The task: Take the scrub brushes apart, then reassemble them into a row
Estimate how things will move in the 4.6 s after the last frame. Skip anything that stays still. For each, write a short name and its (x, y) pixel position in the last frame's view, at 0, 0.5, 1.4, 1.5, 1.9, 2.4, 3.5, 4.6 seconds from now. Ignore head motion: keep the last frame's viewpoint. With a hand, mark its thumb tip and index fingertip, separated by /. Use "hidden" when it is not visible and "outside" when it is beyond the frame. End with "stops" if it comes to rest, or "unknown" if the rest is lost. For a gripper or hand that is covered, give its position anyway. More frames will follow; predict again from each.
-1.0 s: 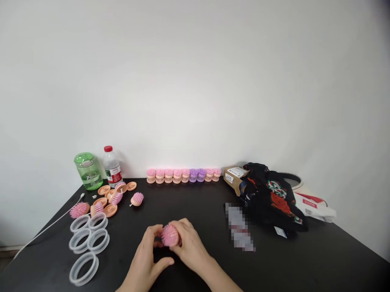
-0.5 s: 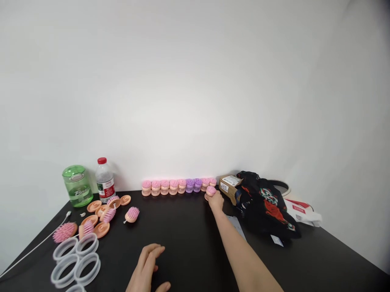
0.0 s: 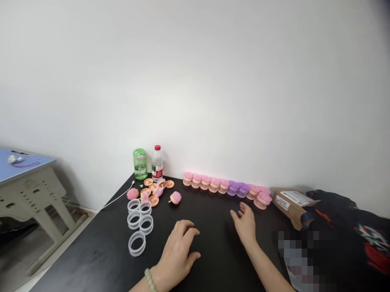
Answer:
clear plastic ring cup: (146, 224) (145, 225) (175, 235) (178, 236) (193, 241) (196, 247) (198, 257) (203, 250)
pink bristle brush head: (175, 197) (175, 197) (175, 196) (174, 198) (210, 221) (212, 249) (210, 261) (214, 256)
left hand: (192, 253)/(200, 237) (213, 284)/(221, 276) (176, 253)/(187, 236) (176, 249)/(188, 232) (195, 249)/(197, 232) (211, 262)/(204, 242) (202, 238)/(203, 253) (206, 245)/(204, 246)
right hand: (227, 209)/(230, 202) (147, 239)/(138, 224) (173, 204)/(174, 190) (172, 205)/(174, 192) (204, 230)/(209, 213) (208, 259)/(212, 238) (205, 267)/(208, 251) (208, 265)/(209, 246)

